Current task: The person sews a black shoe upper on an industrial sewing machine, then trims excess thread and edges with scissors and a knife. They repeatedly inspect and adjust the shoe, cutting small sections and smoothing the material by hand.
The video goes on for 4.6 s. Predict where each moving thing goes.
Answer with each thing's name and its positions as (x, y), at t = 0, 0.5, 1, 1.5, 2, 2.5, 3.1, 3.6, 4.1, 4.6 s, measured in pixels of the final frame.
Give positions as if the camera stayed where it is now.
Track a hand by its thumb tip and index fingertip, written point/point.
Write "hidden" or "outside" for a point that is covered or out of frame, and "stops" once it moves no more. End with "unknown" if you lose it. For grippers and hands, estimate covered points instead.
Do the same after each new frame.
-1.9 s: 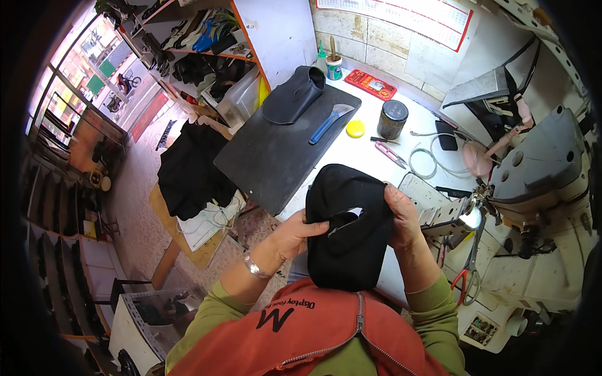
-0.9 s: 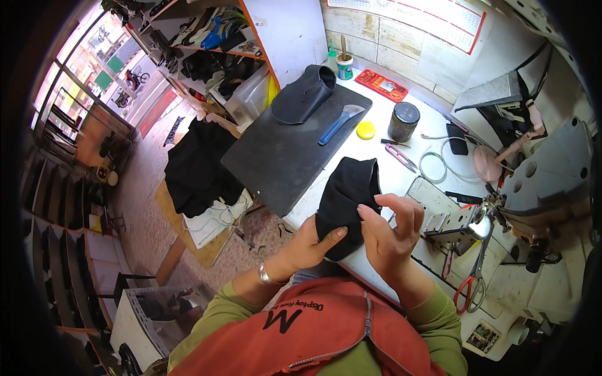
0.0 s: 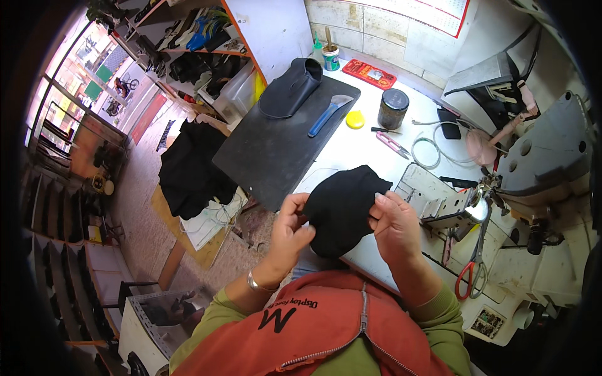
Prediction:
black fabric shoe upper: (343, 210) (351, 210) (341, 219) (348, 232) (340, 241) (340, 232) (348, 216) (344, 198) (338, 197) (323, 207)
left hand: (318, 219)/(319, 202) (314, 206)/(306, 218) (324, 205)/(337, 197) (333, 233)/(345, 210) (338, 229)/(345, 224) (329, 229)/(334, 217) (335, 236)/(334, 191) (330, 207)/(315, 208) (340, 218)/(340, 195) (313, 212)/(322, 202)
right hand: (378, 193)/(381, 205) (388, 206)/(388, 218) (375, 214)/(366, 206) (368, 222)/(360, 207) (359, 218)/(349, 209) (362, 216)/(349, 208) (373, 215)/(364, 218) (363, 209)/(349, 208) (353, 208)/(354, 219) (345, 234)/(349, 229)

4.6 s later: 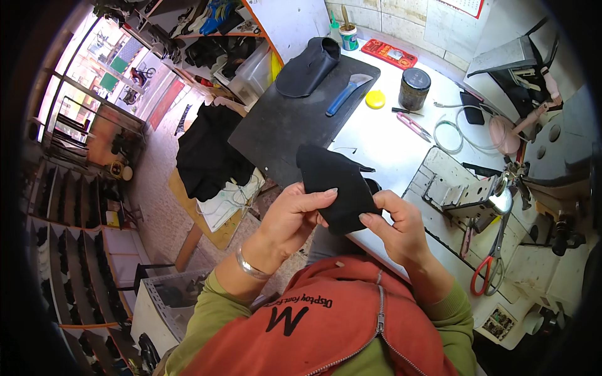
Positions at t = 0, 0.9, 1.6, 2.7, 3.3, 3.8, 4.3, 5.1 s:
black fabric shoe upper: (339, 188) (404, 243) (418, 250) (410, 232) (386, 240) (369, 269) (371, 261) (354, 250)
left hand: (327, 192)/(338, 182) (405, 227)/(407, 209) (444, 226)/(446, 229) (421, 214)/(442, 195) (405, 207)/(413, 208) (393, 261)/(395, 250) (364, 236)/(381, 228) (381, 197)/(393, 188)
right hand: (361, 218)/(365, 212) (428, 224)/(417, 214) (435, 256)/(445, 247) (443, 234)/(448, 210) (438, 224)/(437, 230) (409, 260)/(412, 252) (426, 258)/(418, 255) (414, 251)/(411, 247)

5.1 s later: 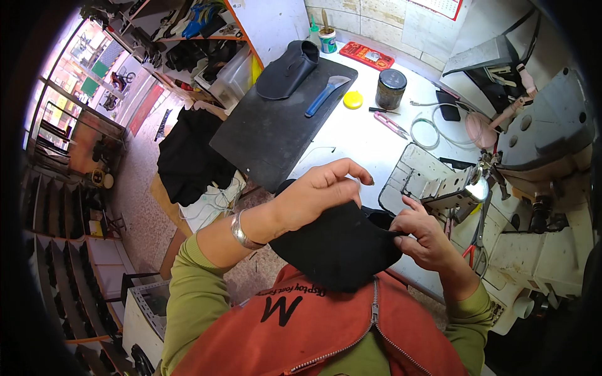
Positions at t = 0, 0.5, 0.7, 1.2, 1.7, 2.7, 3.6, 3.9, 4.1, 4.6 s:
black fabric shoe upper: (337, 243) (355, 238) (368, 246) (383, 245) (387, 237) (434, 233) (424, 248) stops
dull pink thread snips with dark blades: (449, 226) (449, 226) (449, 226) (449, 226) (445, 230) hidden (471, 237) stops
left hand: (359, 190)/(370, 182) (373, 209)/(379, 190) (387, 233)/(380, 218) (390, 223)/(391, 231) (388, 214)/(390, 218) (449, 209)/(446, 212) (441, 224)/(442, 231) (442, 223)/(437, 229) (443, 229)/(438, 229) (440, 235)/(436, 230)
right hand: (395, 241)/(392, 238) (391, 241)/(388, 203) (398, 238)/(404, 210) (451, 246)/(447, 250) (446, 243)/(447, 233) (497, 196)/(520, 180) (454, 250)/(464, 226) stops

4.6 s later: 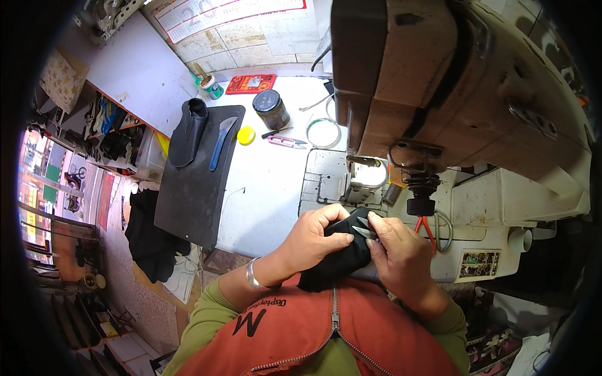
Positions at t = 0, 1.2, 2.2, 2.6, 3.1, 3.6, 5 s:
dull pink thread snips with dark blades: (366, 229) (365, 227) (354, 229) (365, 229) (353, 233) (349, 232) (350, 238)
right hand: (373, 242)/(372, 214) (373, 238)/(373, 215) (365, 240)/(363, 219) (367, 241)/(370, 221) (368, 243)/(365, 221) (360, 239)/(360, 219) (361, 246)/(362, 223)

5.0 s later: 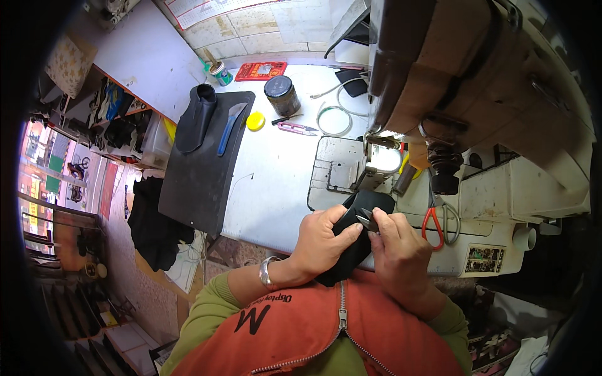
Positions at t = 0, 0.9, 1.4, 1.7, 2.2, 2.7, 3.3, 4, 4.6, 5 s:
black fabric shoe upper: (356, 241) (348, 243) (349, 245) (347, 244) (350, 243) (351, 244) (347, 248) (348, 246) (343, 225) (342, 219)
dull pink thread snips with dark blades: (368, 221) (366, 217) (368, 219) (364, 218) (362, 224) (359, 222) (368, 220) (367, 222) (399, 204) (402, 211)
left hand: (359, 225)/(353, 225) (351, 223)/(352, 221) (350, 227)/(353, 223) (349, 227)/(352, 223) (354, 227)/(348, 225) (354, 230)/(349, 227) (353, 234)/(355, 224) (352, 236)/(354, 224) (332, 204)/(339, 208) (332, 233)/(325, 221)
right hand: (373, 234)/(376, 210) (373, 232)/(374, 209) (375, 233)/(376, 210) (370, 231)/(372, 210) (373, 240)/(374, 214) (368, 236)/(370, 212) (376, 233)/(377, 211) (372, 235)/(374, 213) (396, 217)/(404, 196) (365, 226)/(369, 226)

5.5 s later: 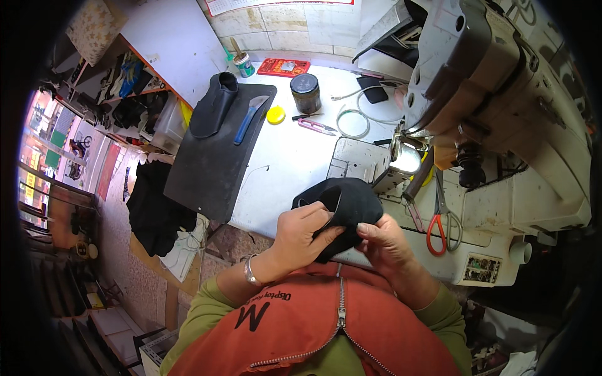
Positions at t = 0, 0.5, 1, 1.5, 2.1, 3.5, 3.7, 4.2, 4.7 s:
black fabric shoe upper: (342, 212) (343, 207) (350, 209) (338, 195) (340, 190) (337, 185) (337, 186) (332, 190) (338, 193)
left hand: (339, 229)/(334, 221) (322, 211)/(329, 211) (339, 212)/(348, 191) (336, 197)/(339, 187) (325, 195)/(332, 187) (322, 195)/(325, 181) (320, 196)/(325, 184) (318, 194)/(322, 188) (310, 196)/(315, 194)
right hand: (360, 226)/(352, 214) (359, 219)/(346, 206) (348, 225)/(341, 205) (348, 225)/(340, 207) (350, 220)/(335, 203) (337, 223)/(336, 197) (336, 226)/(333, 200) (336, 227)/(329, 204) (339, 219)/(333, 196)

